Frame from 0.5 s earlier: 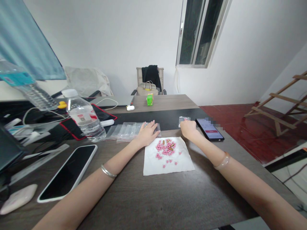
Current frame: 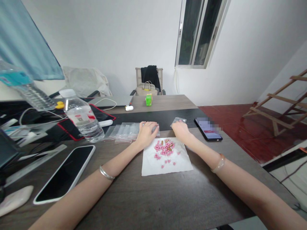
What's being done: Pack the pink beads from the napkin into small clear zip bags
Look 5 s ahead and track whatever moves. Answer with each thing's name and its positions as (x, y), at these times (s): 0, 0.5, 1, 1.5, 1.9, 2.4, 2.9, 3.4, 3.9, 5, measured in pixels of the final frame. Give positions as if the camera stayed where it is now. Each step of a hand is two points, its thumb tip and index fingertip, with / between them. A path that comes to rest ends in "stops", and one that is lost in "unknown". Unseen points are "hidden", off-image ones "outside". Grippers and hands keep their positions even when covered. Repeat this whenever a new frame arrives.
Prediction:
small clear zip bag: (178, 122) (165, 124) (163, 122) (165, 121) (165, 122) (165, 123) (164, 123) (164, 122) (161, 121) (167, 125)
right hand: (177, 130)/(174, 130) (167, 126)/(165, 128) (163, 130)/(161, 129) (162, 129)/(162, 130) (163, 129)/(161, 130) (164, 130)/(163, 132) (164, 131)/(166, 134) (164, 131)/(165, 134) (163, 130)/(165, 133) (163, 125)/(163, 126)

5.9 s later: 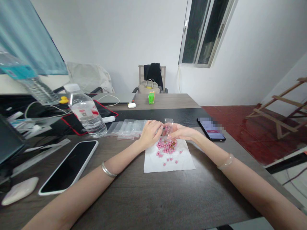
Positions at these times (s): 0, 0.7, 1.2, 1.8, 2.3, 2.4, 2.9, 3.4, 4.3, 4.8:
small clear zip bag: (168, 127) (170, 126) (173, 122) (167, 120) (164, 124) (163, 125) stops
left hand: (162, 127)/(164, 130) (160, 126)/(162, 129) (162, 125)/(161, 124) (160, 125)/(160, 123) (160, 128)/(164, 125) (160, 129)/(164, 127) (158, 126)/(160, 126) (156, 135)/(152, 139) (157, 139)/(153, 144) (156, 145)/(151, 150)
right hand: (169, 139)/(162, 129) (171, 144)/(159, 128) (173, 129)/(163, 120) (170, 122)/(173, 118) (166, 127)/(166, 122) (167, 127)/(166, 122) (167, 131)/(164, 124) stops

